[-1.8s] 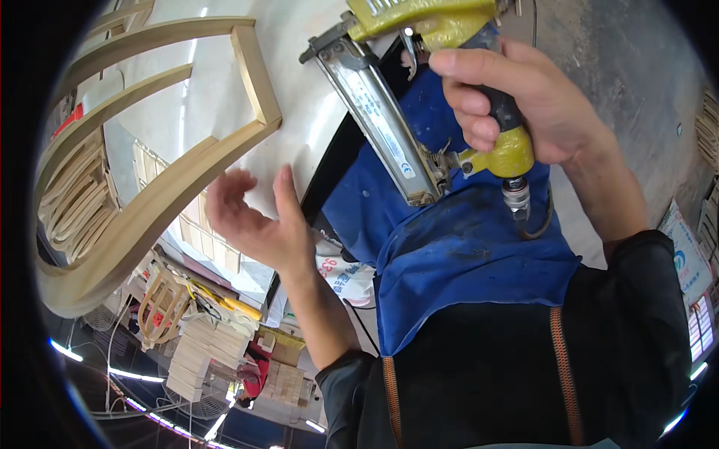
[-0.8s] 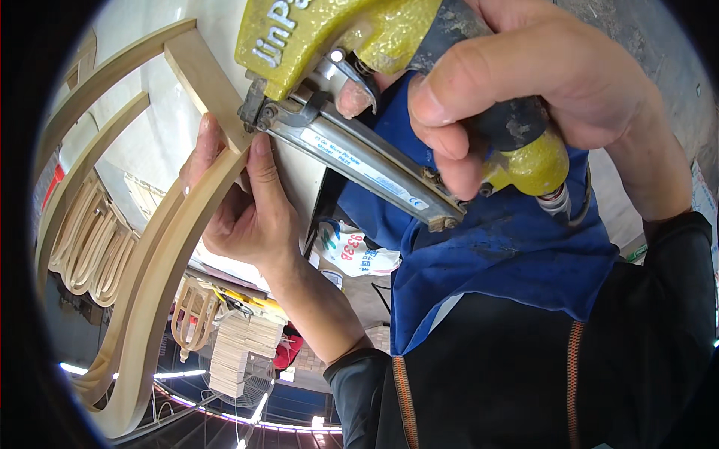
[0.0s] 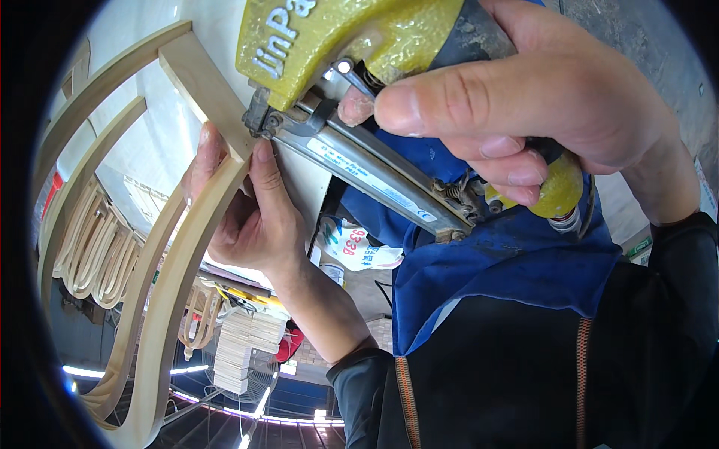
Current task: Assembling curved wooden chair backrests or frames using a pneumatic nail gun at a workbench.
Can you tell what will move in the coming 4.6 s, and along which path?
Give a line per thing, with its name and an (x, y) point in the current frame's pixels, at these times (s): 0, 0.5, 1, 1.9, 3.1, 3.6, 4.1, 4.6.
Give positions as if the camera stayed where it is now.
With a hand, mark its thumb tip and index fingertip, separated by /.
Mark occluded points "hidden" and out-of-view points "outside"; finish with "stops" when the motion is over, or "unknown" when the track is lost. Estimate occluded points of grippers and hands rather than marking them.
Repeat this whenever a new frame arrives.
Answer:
yellow pneumatic nail gun: (388, 67) (401, 63) (400, 64) (326, 57) (341, 92) (338, 98) (334, 106) (335, 98)
curved wooden frame: (157, 247) (156, 250) (151, 253) (107, 255) (114, 243) (120, 238) (116, 249) (115, 247)
left hand: (256, 144)/(201, 130) (259, 142)/(206, 126) (260, 140)/(208, 123) (194, 125)/(163, 94) (190, 85)/(170, 63) (190, 83)/(169, 62) (190, 88)/(168, 68) (193, 89)/(169, 67)
right hand: (401, 125)/(417, 135) (390, 121)/(396, 130) (388, 126)/(385, 131) outside outside (430, 1)/outside outside outside

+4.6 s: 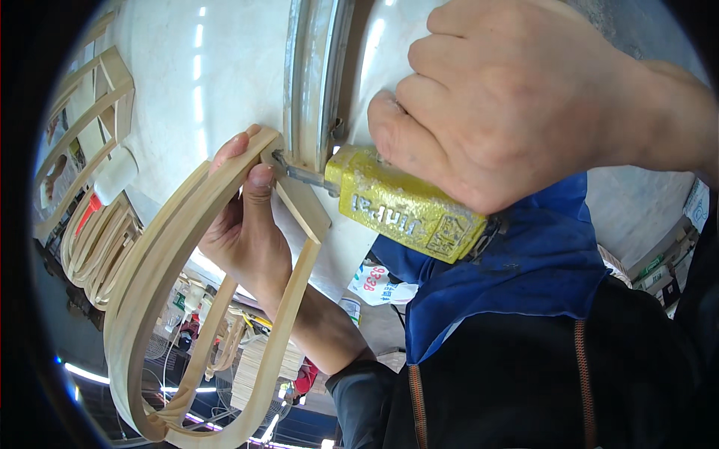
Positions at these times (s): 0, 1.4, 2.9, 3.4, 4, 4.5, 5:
yellow pneumatic nail gun: (384, 189) (283, 136) hidden hidden (394, 146) (382, 178) (378, 173)
curved wooden frame: (185, 281) (198, 338) (218, 276) (221, 282) (198, 277) (218, 272) (216, 275)
short wooden slat: hidden (289, 302) hidden (272, 174) (275, 162) (268, 167) (268, 166)
left hand: (262, 160)/(238, 138) (297, 308)/(287, 303) (309, 206)/(279, 205) (312, 201)/(282, 200) (311, 200)/(284, 198) (306, 201)/(275, 201) (306, 204)/(274, 203)
right hand: (455, 104)/(458, 75) (319, 278)/(299, 243) (297, 211)/(286, 196) unknown

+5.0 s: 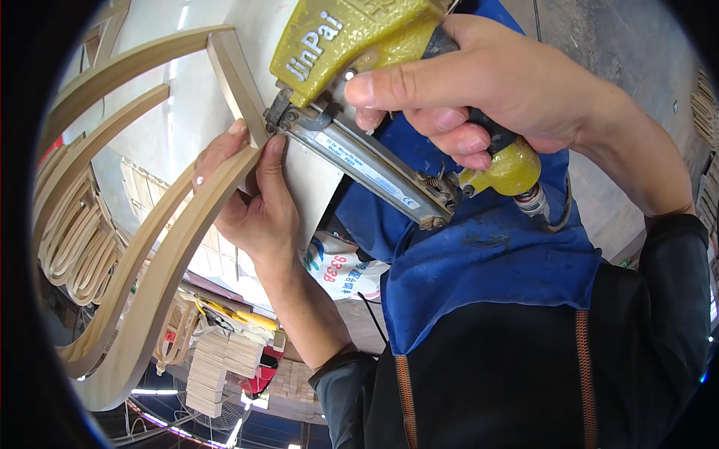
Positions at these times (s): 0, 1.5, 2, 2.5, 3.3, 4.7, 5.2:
yellow pneumatic nail gun: (382, 56) (348, 74) (359, 73) (351, 74) (357, 74) outside outside
curved wooden frame: (152, 219) (123, 218) (125, 217) (124, 217) (123, 218) (105, 203) (114, 211)
short wooden slat: (237, 86) (252, 114) (253, 128) (254, 128) (256, 127) (199, 155) (202, 160)
short wooden slat: hidden hidden hidden hidden hidden (231, 228) (288, 195)
left hand: (272, 141)/(236, 129) (216, 66)/(191, 36) (215, 71)/(205, 47) unknown
right hand: (352, 83)/(393, 123) (398, 19)/outside (397, 12)/outside (399, 14)/outside (375, 15)/outside (243, 196)/(229, 146) (323, 159)/(311, 146)

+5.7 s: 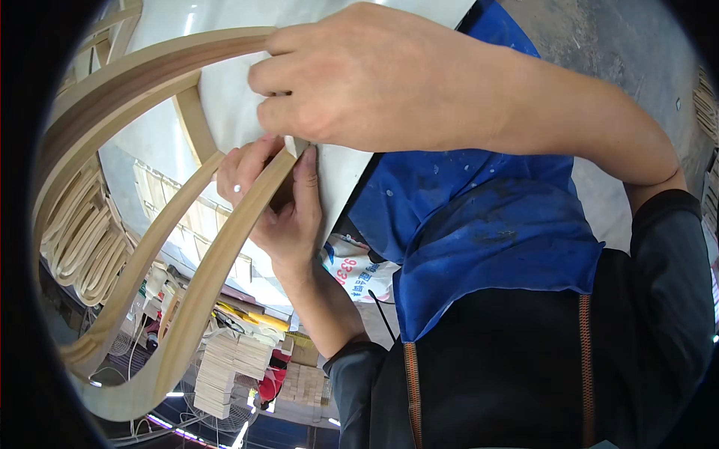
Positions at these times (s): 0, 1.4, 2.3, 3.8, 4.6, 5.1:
yellow pneumatic nail gun: hidden (578, 73) (412, 83) (379, 86) (383, 140) (380, 145)
curved wooden frame: (157, 213) (161, 187) (170, 199) (133, 204) (144, 208) (140, 208)
short wooden slat: (294, 145) (289, 103) (289, 102) (306, 72) (322, 68) (324, 63)
left hand: (312, 148)/(278, 135) (300, 143)/(272, 122) (293, 146)/(259, 122) (264, 74)/(224, 31) (266, 64)/(257, 45) (267, 62)/(259, 39)
right hand: (314, 114)/(311, 112) (515, 64)/(510, 72) (397, 109)/(433, 143) (491, 16)/outside (441, 30)/(446, 5) (443, 25)/(449, 3)

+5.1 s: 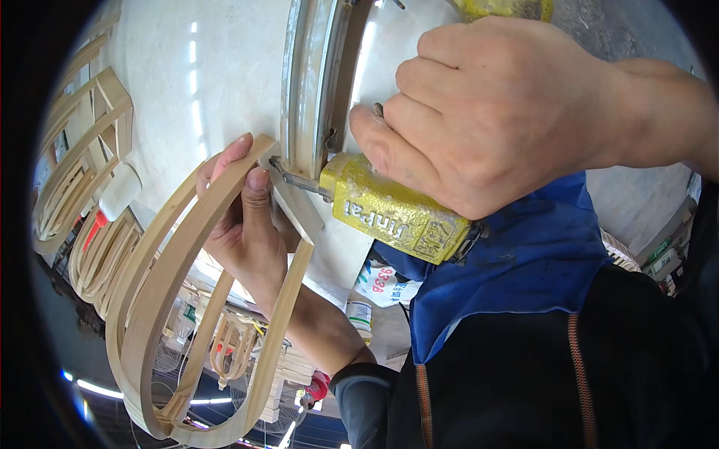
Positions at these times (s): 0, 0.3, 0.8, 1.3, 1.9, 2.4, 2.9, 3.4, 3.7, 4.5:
yellow pneumatic nail gun: (380, 200) (375, 169) (316, 10) (316, 10) (316, 10) (316, 10) (316, 10) (316, 10) (316, 10) (420, 52)
curved wooden frame: (191, 286) (189, 286) (189, 280) (205, 239) (190, 277) (190, 277) (201, 283) (203, 277) (202, 297) (191, 276)
short wooden slat: hidden hidden (281, 225) (229, 211) hidden hidden hidden hidden hidden hidden
short wooden slat: (294, 200) (291, 203) (259, 251) (275, 236) (269, 233) (269, 233) hidden hidden hidden hidden
short wooden slat: hidden hidden hidden (282, 295) (338, 297) (301, 222) (302, 229) (303, 227) (288, 183) (273, 170)
left hand: (258, 163)/(244, 141) (262, 168)/(241, 142) (299, 289)/(281, 282) (298, 296)/(275, 297) (352, 288)/(342, 281) (316, 232)/(263, 246) (324, 215)/(288, 214) (321, 213)/(298, 207) (325, 218)/(311, 221) (314, 207)/(286, 209)
right hand: (395, 116)/(393, 93) (413, 86)/(414, 49) (265, 154)/(182, 130) (280, 223)/(271, 193) (370, 296)/(348, 279) (312, 194)/(303, 191) (305, 207)/(301, 206) (300, 202)/(296, 199) outside (367, 203)/(374, 162)

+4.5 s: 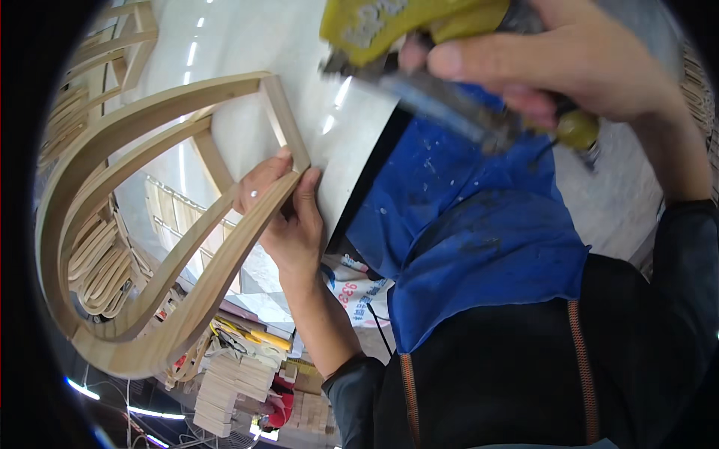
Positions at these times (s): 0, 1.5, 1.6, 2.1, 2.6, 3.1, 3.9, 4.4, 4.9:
yellow pneumatic nail gun: (449, 34) (407, 118) (409, 110) (380, 130) (358, 156) (372, 132) (377, 85) (373, 21) outside
curved wooden frame: (163, 219) (173, 232) (171, 229) (159, 232) (166, 223) (170, 221) (175, 226) (172, 235) (164, 209)
short wooden slat: (285, 121) (281, 135) (286, 135) (287, 140) (286, 148) (286, 148) (289, 152) (300, 134) (290, 136)
left hand: (312, 176)/(286, 167) (300, 186)/(272, 169) (300, 192)/(274, 170) (250, 128)/(217, 98) (255, 117)/(240, 95) (254, 118)/(238, 99) (257, 119)/(240, 101) (269, 114)/(255, 86) (271, 215)/(248, 176)
right hand: (446, 65)/(425, 77) (402, 150)/(401, 168) (410, 147)/(416, 163) (454, 91)/(426, 61) (412, 120)/(388, 92) (397, 113)/(381, 83) (391, 50)/(367, 22) (407, 14)/outside (259, 112)/(234, 77)

